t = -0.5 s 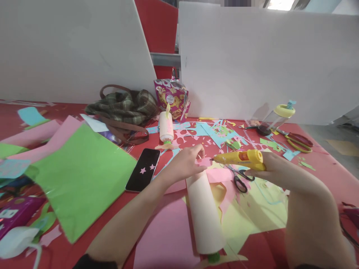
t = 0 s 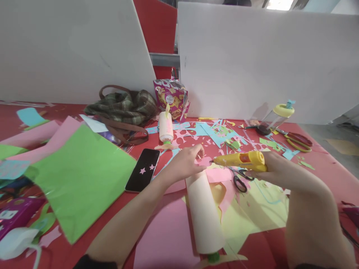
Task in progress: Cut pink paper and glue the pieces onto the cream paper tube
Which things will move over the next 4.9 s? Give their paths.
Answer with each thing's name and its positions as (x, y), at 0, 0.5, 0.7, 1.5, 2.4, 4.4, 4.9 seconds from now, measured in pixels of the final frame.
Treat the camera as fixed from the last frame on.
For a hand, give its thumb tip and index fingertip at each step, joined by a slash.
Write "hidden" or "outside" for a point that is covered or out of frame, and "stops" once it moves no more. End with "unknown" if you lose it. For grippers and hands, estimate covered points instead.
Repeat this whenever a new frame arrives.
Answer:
yellow hot glue gun: (245, 158) (245, 158) (245, 158) (243, 156) (247, 154) (226, 159) (226, 159)
large cream paper tube with pink wings: (204, 210) (204, 210) (204, 210) (204, 210) (208, 215) (212, 231) (212, 231)
left hand: (205, 167)/(204, 159) (206, 166)/(204, 159) (205, 166)/(204, 159) (203, 165)/(204, 159) (208, 189)/(208, 171) (227, 177)/(222, 168) (226, 177)/(222, 168)

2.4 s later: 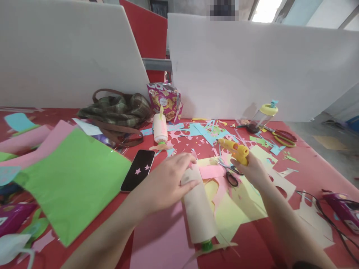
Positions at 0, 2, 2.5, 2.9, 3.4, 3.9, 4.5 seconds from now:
yellow hot glue gun: (237, 150) (217, 155) (217, 155) (216, 154) (214, 152) (215, 152) (216, 155)
large cream paper tube with pink wings: (197, 203) (200, 214) stops
long clear glue stick: hidden hidden (258, 170) (314, 156) (295, 169) (305, 194) (293, 198)
left hand: (198, 181)/(199, 166) (218, 172)/(213, 164) (218, 172)/(213, 164) (220, 172)/(213, 164) (221, 169)/(211, 163) (219, 172)/(212, 165) (220, 175)/(214, 167)
right hand: (232, 160)/(237, 159) (256, 163)/(257, 165) (254, 161)/(257, 164) (257, 147)/(257, 146) (246, 157)/(242, 159) (250, 163)/(241, 166) (241, 168)/(240, 170)

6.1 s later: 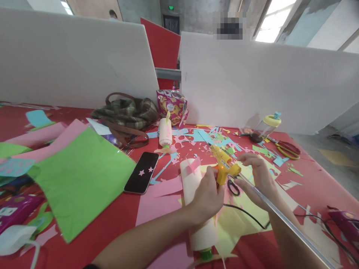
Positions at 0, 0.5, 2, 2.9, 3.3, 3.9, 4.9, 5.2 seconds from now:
yellow hot glue gun: (225, 164) (225, 165) (236, 145) (237, 157) (237, 162) (232, 163) (233, 161) (233, 160)
long clear glue stick: (280, 215) (279, 218) (299, 151) (291, 155) (288, 156) (284, 154) stops
left hand: (222, 184)/(220, 177) (220, 185)/(220, 179) (182, 154)/(181, 161) (200, 168)/(198, 165) stops
right hand: (235, 178)/(243, 168) (235, 177)/(239, 168) (236, 160)/(231, 168) unknown

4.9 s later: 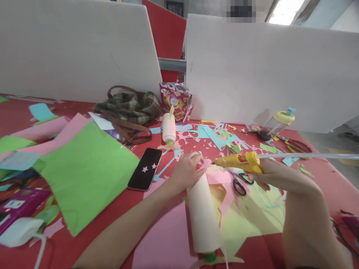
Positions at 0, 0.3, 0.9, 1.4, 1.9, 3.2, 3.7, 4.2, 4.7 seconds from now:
yellow hot glue gun: (242, 161) (242, 160) (240, 150) (239, 156) stops
long clear glue stick: (309, 155) (308, 155) (242, 211) (237, 223) stops
left hand: (205, 168)/(203, 165) (205, 168)/(204, 165) (199, 170)/(193, 151) (193, 173)/(190, 164) (193, 166)/(195, 163) (201, 160)/(201, 159) (201, 158)/(200, 164) (201, 158)/(200, 162) (195, 161)/(195, 162)
right hand: (245, 176)/(253, 180) (245, 175)/(255, 179) (242, 157)/(245, 151) (223, 166)/(219, 163) (206, 170)/(202, 165) (200, 165)/(202, 166) (201, 165)/(203, 168) (203, 163)/(203, 168) (200, 168)/(198, 165)

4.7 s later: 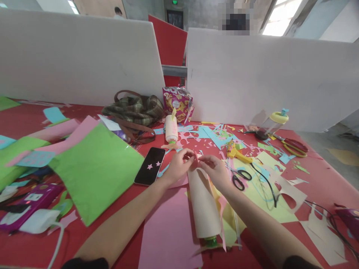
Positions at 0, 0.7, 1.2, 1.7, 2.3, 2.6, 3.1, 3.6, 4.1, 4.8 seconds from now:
large cream paper tube with pink wings: (204, 200) (204, 200) (204, 200) (204, 200) (204, 200) (204, 197) (205, 192) (204, 144) stops
thin cream paper strip: (223, 236) (223, 236) (223, 236) (223, 236) (223, 236) (223, 236) (223, 236) (222, 187) (225, 183) (210, 200)
left hand: (196, 157)/(196, 158) (193, 154)/(192, 159) (191, 157)/(192, 158) (196, 154)/(195, 153) (185, 177)/(185, 174) (194, 204)/(213, 204) (214, 207)/(218, 208) (207, 155)/(213, 159) (202, 151)/(215, 152) (207, 197)/(202, 207)
right hand: (200, 163)/(199, 161) (194, 161)/(190, 160) (196, 159)/(192, 158) (199, 159)/(199, 160) (212, 173)/(217, 174) (213, 179)/(218, 181) (222, 182)/(223, 182) (227, 179)/(225, 180) (224, 179)/(224, 180) (212, 197)/(212, 197)

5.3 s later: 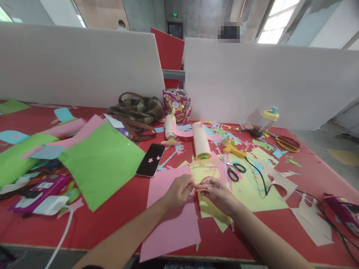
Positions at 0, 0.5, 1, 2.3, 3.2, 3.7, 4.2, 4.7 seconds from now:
thin cream paper strip: (197, 188) (195, 186) (198, 177) (196, 191) (199, 191) (195, 191) stops
small yellow paper sheet: (218, 214) (218, 214) (218, 214) (218, 214) (218, 214) (219, 206) (218, 210) (219, 201)
left hand: (194, 182)/(191, 193) (194, 178)/(194, 185) (191, 174)/(193, 172) (194, 179)/(194, 184) (185, 176)/(187, 181) (178, 169)/(176, 174) (161, 155)/(151, 139) (163, 155)/(153, 137)
right hand: (207, 188)/(203, 184) (217, 185)/(206, 179) (211, 179)/(206, 178) (208, 201)/(208, 188) (208, 187)/(208, 185) (218, 235)/(211, 200) (227, 244)/(209, 210) (249, 222)/(226, 215)

